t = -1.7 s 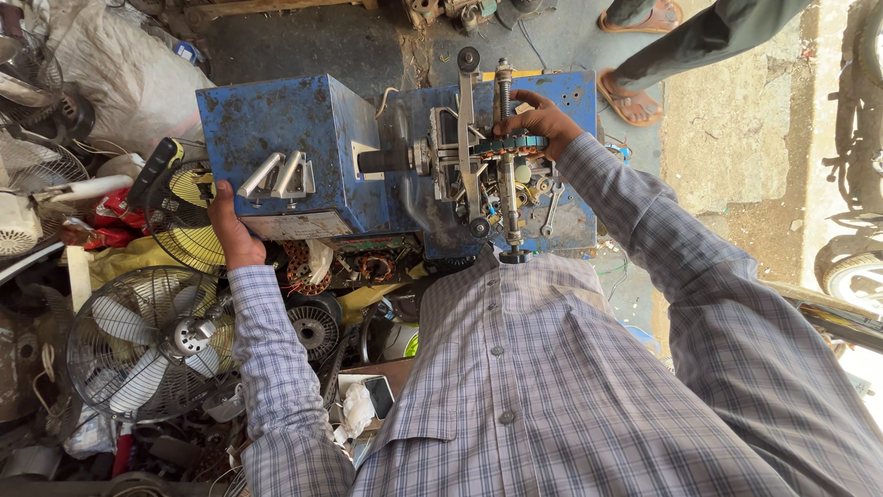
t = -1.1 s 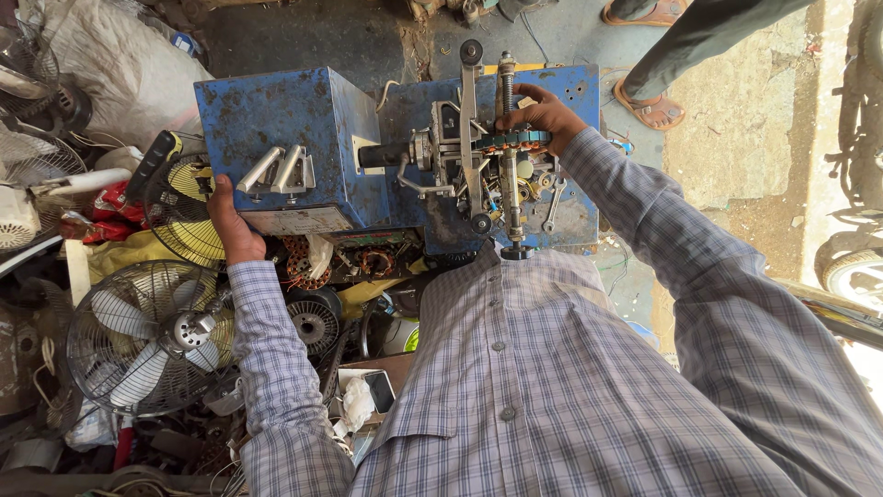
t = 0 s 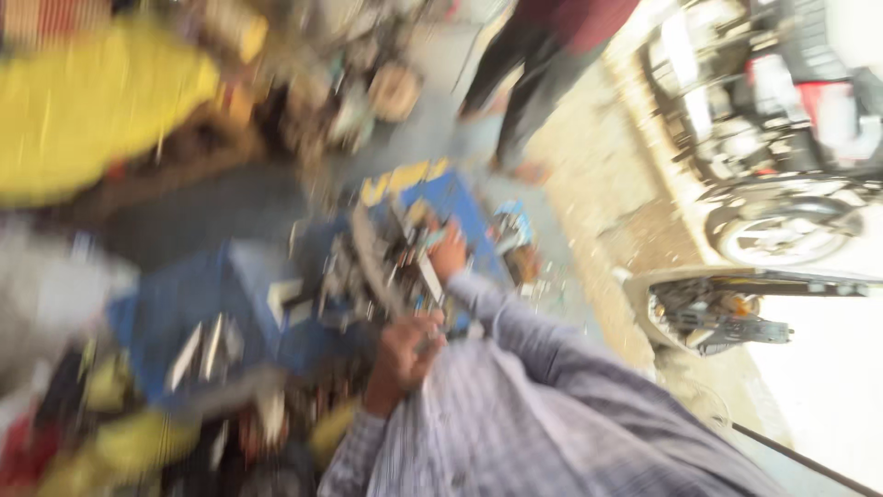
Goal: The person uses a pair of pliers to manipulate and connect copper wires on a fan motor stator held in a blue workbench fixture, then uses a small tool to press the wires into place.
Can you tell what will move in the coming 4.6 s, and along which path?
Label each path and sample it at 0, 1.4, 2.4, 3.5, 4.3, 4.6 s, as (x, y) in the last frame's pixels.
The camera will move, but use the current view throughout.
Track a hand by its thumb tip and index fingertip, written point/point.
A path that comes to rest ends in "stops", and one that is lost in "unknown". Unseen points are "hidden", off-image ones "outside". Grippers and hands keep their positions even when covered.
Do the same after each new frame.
teal fan stator with copper windings: (418, 247) (450, 262) (447, 262) (430, 267) (445, 256) (453, 253)
left hand: (433, 337)/(431, 326) (413, 259)/(410, 262) (436, 250)/(429, 238) (403, 264)/(399, 260) (422, 299)/(423, 296) (435, 254)/(439, 246)
right hand: (431, 237)/(442, 209) (477, 248)/(464, 243) (446, 274)/(446, 278) (432, 249)/(428, 258) (442, 285)/(435, 273) (449, 269)/(446, 267)

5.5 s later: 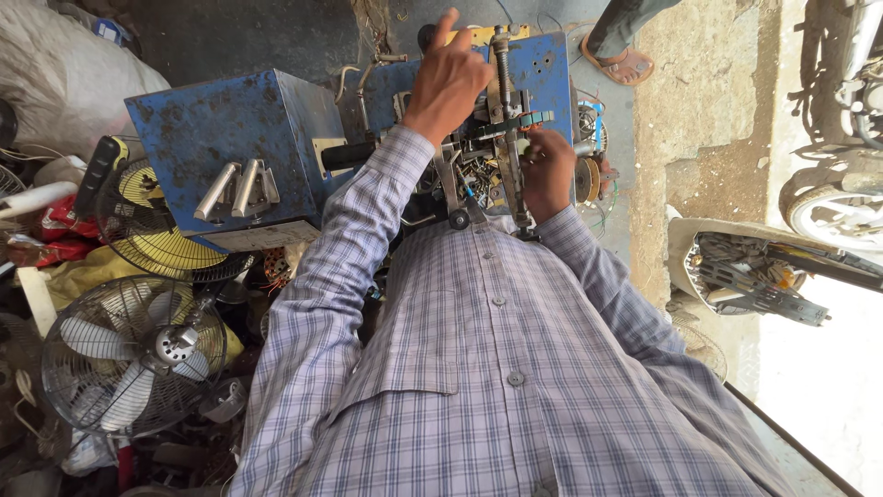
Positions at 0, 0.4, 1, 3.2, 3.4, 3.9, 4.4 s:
teal fan stator with copper windings: (516, 124) (502, 122) (507, 116) (488, 127) (487, 126) (498, 121) (488, 124)
left hand: (473, 65)/(471, 84) (467, 48)/(468, 46) (453, 36)/(454, 29) (457, 42)/(465, 31) (461, 40)/(467, 31) (473, 80)/(471, 50) (473, 129)/(470, 90)
right hand: (530, 135)/(528, 130) (550, 111)/(539, 101) (522, 108)/(527, 94) (509, 122)/(503, 112) (517, 119)/(504, 109) (542, 113)/(514, 109) (494, 130)/(494, 114)

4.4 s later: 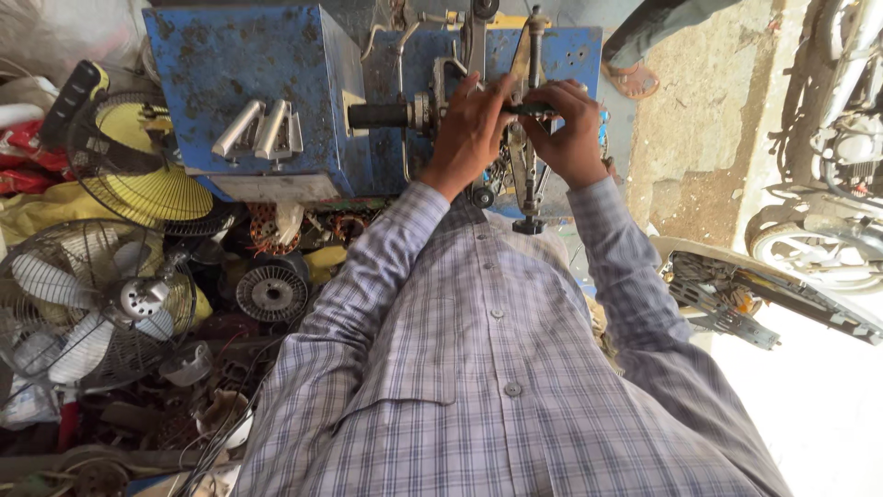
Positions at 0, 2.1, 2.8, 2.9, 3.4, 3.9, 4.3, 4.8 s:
dark green-handled pliers: hidden (501, 243) (558, 171) (556, 164) (572, 107) (552, 110) (536, 116) (530, 118)
teal fan stator with copper windings: (527, 109) hidden (531, 125) (531, 125) (523, 126) stops
right hand: (526, 117)/(531, 100) (506, 243)/(507, 246) (619, 135)/(605, 114) (639, 164)/(608, 113) (608, 129)/(674, 57) (580, 132)/(630, 58) (560, 141)/(583, 73) (551, 133)/(569, 106)

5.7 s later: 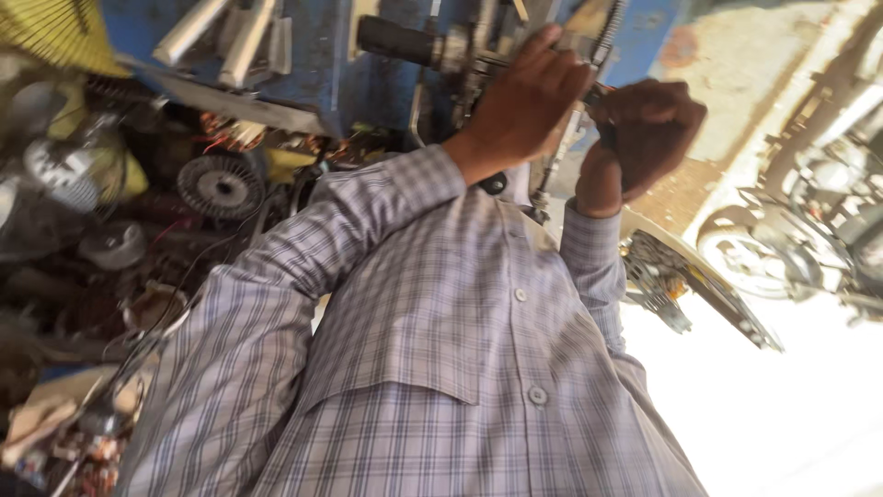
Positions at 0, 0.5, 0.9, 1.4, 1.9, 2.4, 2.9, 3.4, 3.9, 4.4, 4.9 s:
dark green-handled pliers: (602, 108) (617, 118) (642, 134) (672, 160) (650, 132) (634, 113) (689, 112) (643, 90) (639, 95) (623, 107) (635, 105)
teal fan stator with copper windings: (579, 91) (566, 96) (562, 91) (569, 91) (574, 89) (584, 86) (591, 89) (574, 87) stops
left hand: (565, 94)/(577, 72) (549, 100)/(551, 83) (538, 92)/(552, 49) (532, 92)/(548, 72) (534, 89)/(547, 72) (550, 101)/(562, 65) (569, 101)/(594, 41) (565, 101)/(591, 44) (566, 101)/(590, 46) (567, 102)/(590, 54) (565, 101)/(585, 60)
right hand: (621, 119)/(656, 108) (645, 137)/(701, 84) (668, 180)/(748, 119) (666, 147)/(710, 117) (554, 82)/(592, 54) (609, 112)/(625, 89) (718, 148)/(837, 59) (664, 122)/(763, 38) (654, 130)/(720, 46) (659, 120)/(705, 71) (693, 128)/(759, 71)

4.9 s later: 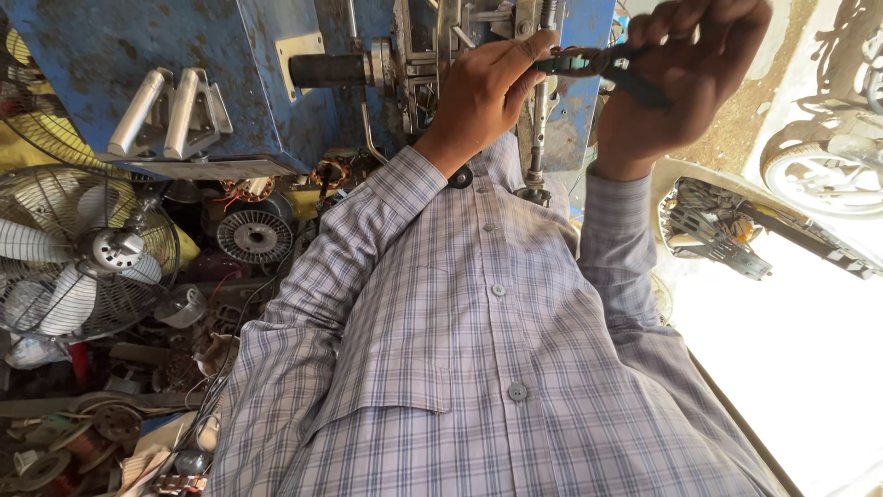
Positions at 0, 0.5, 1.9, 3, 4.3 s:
dark green-handled pliers: (610, 64) (590, 81) (655, 72) (622, 65) (595, 71)
left hand: (544, 75)/(552, 29) (540, 75)/(553, 28) (529, 79)/(530, 30) (551, 73)/(537, 51) (553, 70)/(535, 49)
right hand: (679, 74)/outside (629, 96)/(666, 80) (684, 107)/(767, 11) (655, 102)/(690, 23) (638, 66)/(657, 44)

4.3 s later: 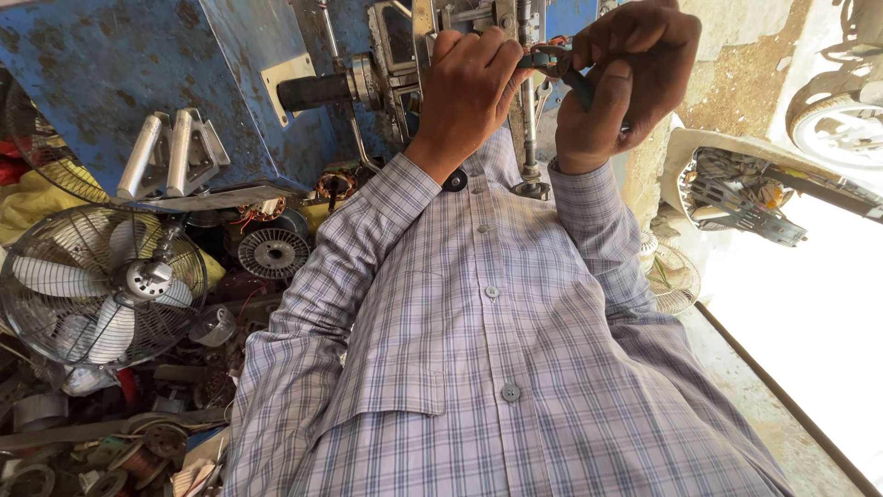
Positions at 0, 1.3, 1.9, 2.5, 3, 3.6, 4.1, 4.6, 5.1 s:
dark green-handled pliers: (574, 72) (598, 44) (606, 51) (606, 50) (584, 57) (592, 61) (616, 51) (599, 47) (624, 56)
left hand: (536, 70)/(515, 52) (529, 70)/(531, 44) (521, 71)/(523, 48) (529, 72)/(521, 44) (533, 66)/(531, 44) (536, 66)/(534, 45) (534, 68)/(525, 43) (536, 66)/(534, 46) (532, 70)/(521, 42)
right hand: (618, 62)/(635, 38) (649, 68)/outside (658, 61)/outside (635, 83)/outside (608, 68)/outside (631, 73)/(644, 19) (656, 92)/outside (631, 31)/outside (661, 96)/outside

